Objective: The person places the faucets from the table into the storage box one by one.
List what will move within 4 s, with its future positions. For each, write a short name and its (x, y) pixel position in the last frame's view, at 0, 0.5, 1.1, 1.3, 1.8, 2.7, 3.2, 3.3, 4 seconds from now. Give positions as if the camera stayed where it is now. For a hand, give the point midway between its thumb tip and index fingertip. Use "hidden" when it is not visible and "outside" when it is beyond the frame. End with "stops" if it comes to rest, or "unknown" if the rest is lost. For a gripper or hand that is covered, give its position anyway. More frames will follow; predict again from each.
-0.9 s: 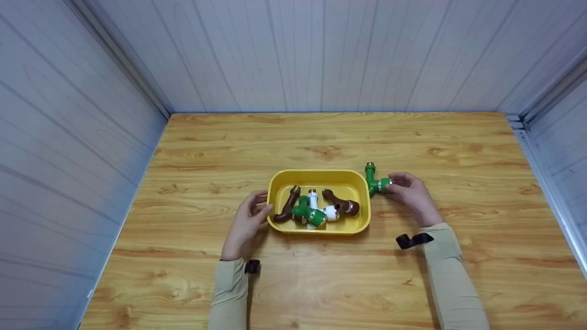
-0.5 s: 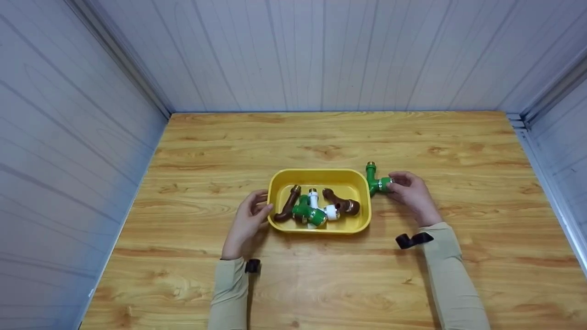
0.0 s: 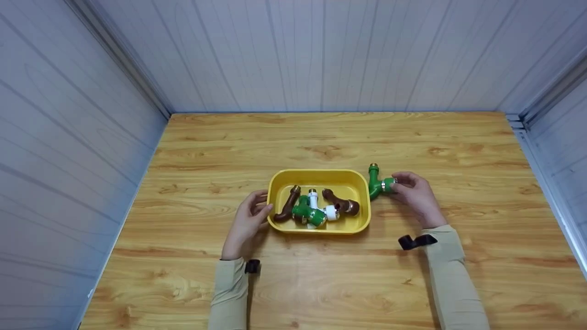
green plastic faucet: (378, 184) (386, 182) (390, 183) (390, 183) (387, 181) (368, 184) (356, 187) (354, 186) (339, 191)
right hand: (389, 179) (399, 178) (402, 179) (402, 179) (399, 177) (381, 179) (369, 181) (367, 181) (350, 184)

